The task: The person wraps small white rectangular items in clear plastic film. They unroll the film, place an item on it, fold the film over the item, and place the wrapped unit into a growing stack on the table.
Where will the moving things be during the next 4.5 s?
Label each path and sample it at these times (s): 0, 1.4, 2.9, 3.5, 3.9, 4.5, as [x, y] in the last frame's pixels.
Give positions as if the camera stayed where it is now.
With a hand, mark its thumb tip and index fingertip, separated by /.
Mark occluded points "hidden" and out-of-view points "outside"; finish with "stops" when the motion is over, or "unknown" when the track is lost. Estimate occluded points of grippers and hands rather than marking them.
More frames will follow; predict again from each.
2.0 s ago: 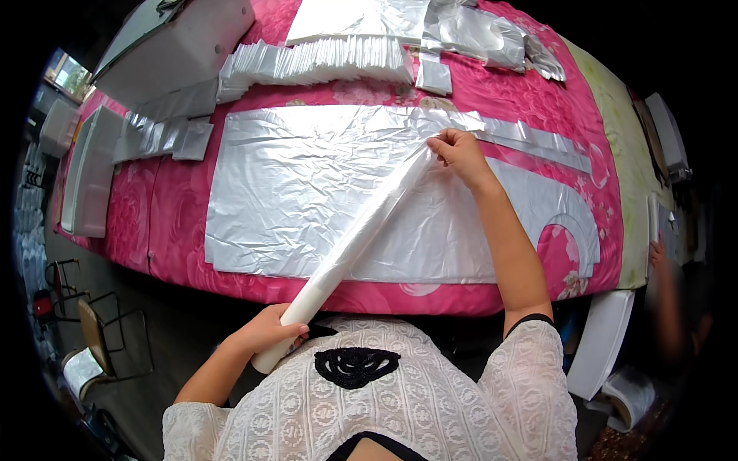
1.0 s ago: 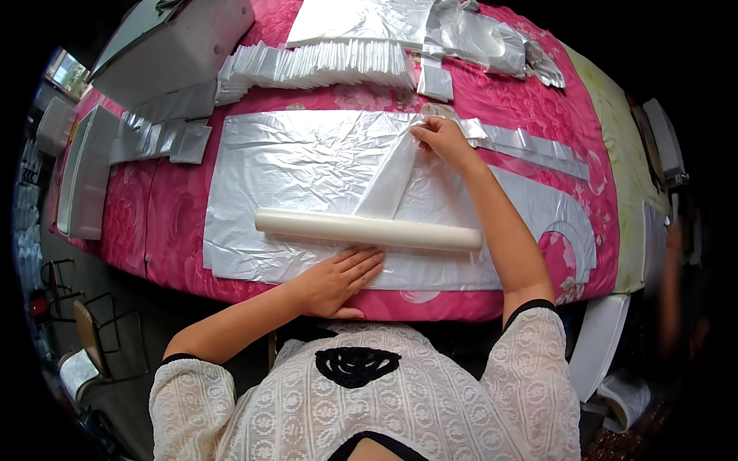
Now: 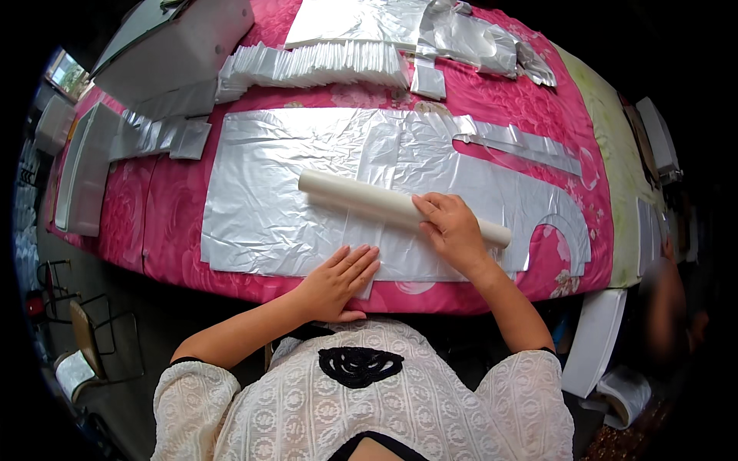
white plastic rolling tube: [406, 207] [378, 137] stops
thin translucent plastic apron: [375, 213] [372, 236] [375, 203] [373, 214] [374, 212] [382, 214]
left hand: [366, 314]/[373, 260] [345, 264]/[359, 233] [356, 219]/[367, 197] [357, 229]/[353, 195] [359, 217]/[342, 183] [394, 238]/[377, 183]
right hand: [424, 226]/[416, 198] [380, 249]/[367, 232] [395, 203]/[376, 186] [384, 223]/[384, 225] [384, 214]/[389, 222] [386, 214]/[391, 223]

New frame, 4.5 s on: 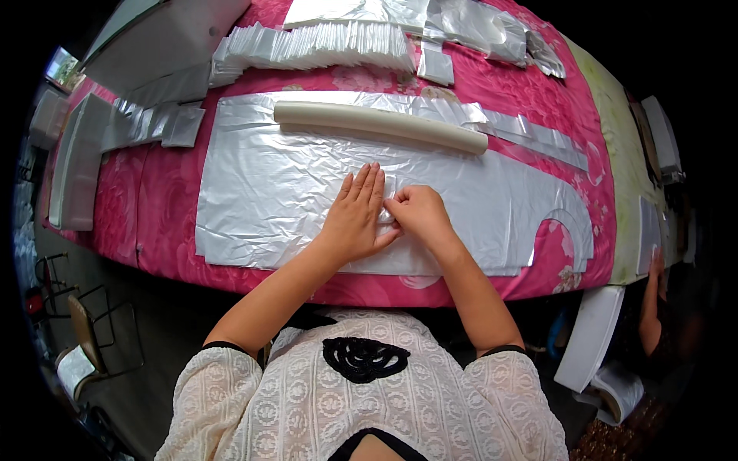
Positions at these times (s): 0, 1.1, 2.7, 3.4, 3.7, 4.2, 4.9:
white plastic rolling tube: [383, 123] [383, 123] [390, 189] [428, 207] [431, 207] [439, 205] [446, 205]
thin translucent plastic apron: [384, 202] [437, 64] stops
thin translucent plastic apron: [334, 180] [334, 180] [334, 180] [392, 180] [390, 179] [400, 185] [424, 189]
left hand: [397, 229]/[380, 171] [292, 309]/[299, 311] [399, 239]/[393, 185] [437, 260]/[440, 214] [440, 260]/[444, 215] [453, 255]/[457, 219] [463, 237]/[460, 214]
right hand: [389, 203]/[394, 212] [280, 311]/[268, 286] [417, 262]/[428, 228] [518, 140]/[517, 140] [548, 132]/[551, 128] [546, 203]/[551, 189] [464, 244]/[474, 233]

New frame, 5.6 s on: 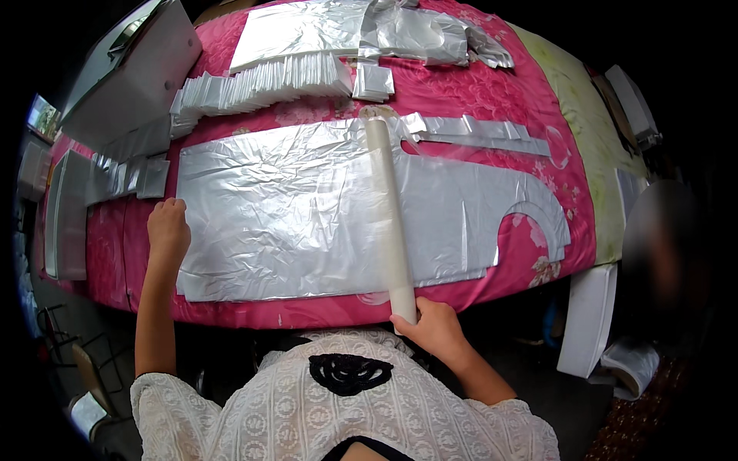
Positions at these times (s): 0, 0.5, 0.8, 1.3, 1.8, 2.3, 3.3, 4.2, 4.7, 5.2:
white plastic rolling tube: [391, 221] [400, 225] [397, 226] [400, 225] [400, 225] [351, 229] [204, 244] [294, 228] [300, 280] [298, 287]
thin translucent plastic apron: [311, 217] [322, 209] [322, 209] [312, 203] [282, 202] [278, 211] [198, 229] [300, 183] [316, 242] [310, 254]
left hand: [190, 222]/[193, 211] [387, 253]/[382, 213] [384, 256]/[378, 216] [389, 262]/[385, 221] [396, 258]/[390, 216] [281, 254]/[269, 215] [237, 330]/[214, 307] [280, 288]/[292, 289] [280, 336]/[284, 336] [281, 344]/[286, 335]
right hand: [392, 319]/[414, 315] [398, 312]/[417, 310] [387, 176]/[397, 182] [292, 95]/[305, 68] [289, 252]/[281, 208] [317, 287]/[302, 263] [188, 235]/[199, 191] [273, 214]/[289, 197] [339, 160]/[342, 166] [342, 180]/[347, 189]

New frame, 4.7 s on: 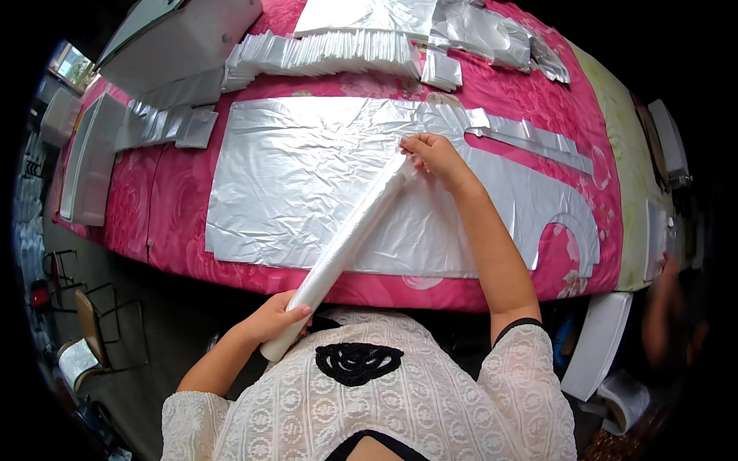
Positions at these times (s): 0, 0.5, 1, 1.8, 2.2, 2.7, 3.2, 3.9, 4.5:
white plastic rolling tube: [340, 254] [336, 260] [313, 317] [387, 230] [404, 214] [402, 210] [397, 147] [394, 135] [394, 135]
thin translucent plastic apron: [367, 217] [358, 228] [445, 183] [385, 201] [385, 195] [380, 229] [379, 208] [382, 208] [385, 209]
left hand: [312, 308]/[313, 310] [311, 317]/[315, 309] [263, 352]/[275, 336] [380, 321]/[388, 267] [382, 322]/[389, 267] [386, 320]/[392, 269] [375, 304]/[393, 269] [378, 298]/[395, 271] [377, 297]/[395, 270]
right hand: [401, 139]/[401, 146] [401, 160]/[403, 169] [504, 130]/[501, 136] [419, 119]/[427, 107] [412, 229]/[406, 196] [410, 224]/[401, 192] [393, 150]/[392, 125] [388, 133]/[386, 136] [402, 135]/[402, 121]

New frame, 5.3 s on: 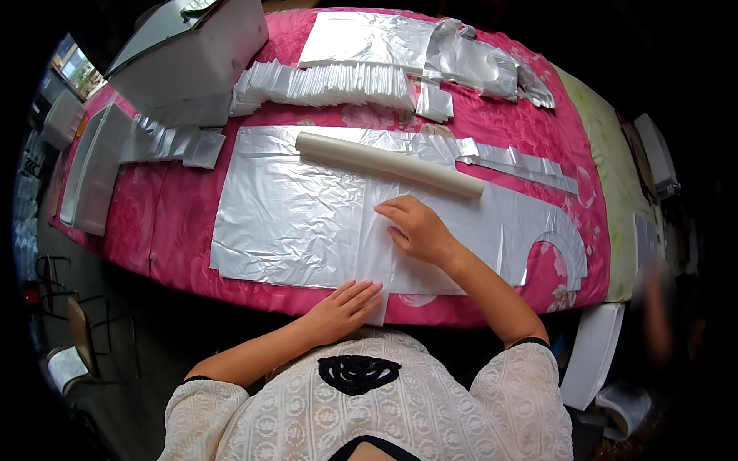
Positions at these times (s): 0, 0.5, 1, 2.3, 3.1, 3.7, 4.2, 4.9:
thin translucent plastic apron: [376, 240] [379, 255] [378, 255] [384, 223] [375, 228] [384, 240] [380, 229] [338, 271]
left hand: [361, 321]/[378, 298] [360, 316]/[364, 303] [356, 275]/[370, 253] [366, 247]/[377, 218] [366, 236]/[351, 211] [401, 263]/[376, 208] [352, 283]/[352, 267] [306, 306]/[306, 288]
right hand: [393, 230]/[380, 211] [389, 280]/[375, 263] [390, 267]/[382, 255] [403, 229]/[389, 209] [391, 234]/[394, 244] [389, 237]/[396, 243] [362, 234]/[369, 199] [355, 258]/[355, 252]

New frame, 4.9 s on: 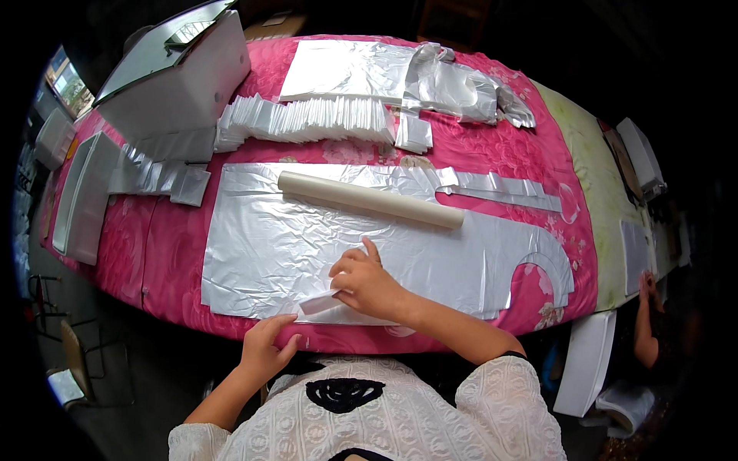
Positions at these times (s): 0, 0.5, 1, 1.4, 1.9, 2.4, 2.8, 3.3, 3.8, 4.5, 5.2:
white plastic rolling tube: [371, 198] [371, 198] [391, 225] [409, 257] [422, 268] [425, 264] [415, 264] [424, 270] stops
thin translucent plastic apron: [323, 307] [417, 131] stops
thin translucent plastic apron: [340, 240] [340, 240] [340, 240] [340, 240] [399, 254] [383, 257] [337, 247] [355, 247] [355, 247] [360, 241] [331, 240]
left hand: [295, 339]/[294, 322] [300, 345]/[300, 325] [345, 312]/[346, 281] [419, 309]/[415, 259] [431, 320]/[429, 278] [345, 271]/[346, 273] [255, 245]/[258, 245] [340, 240]/[349, 218] [404, 277]/[403, 242] unknown
right hand: [340, 292]/[339, 286] [422, 139]/[440, 136] [424, 287]/[437, 257] [464, 267]/[468, 245] [552, 254]/[555, 254] [397, 339]/[412, 322] [406, 352]/[425, 350] [415, 354]/[426, 353] [420, 245]/[425, 259] [533, 128]/[510, 114] [359, 279]/[353, 254]

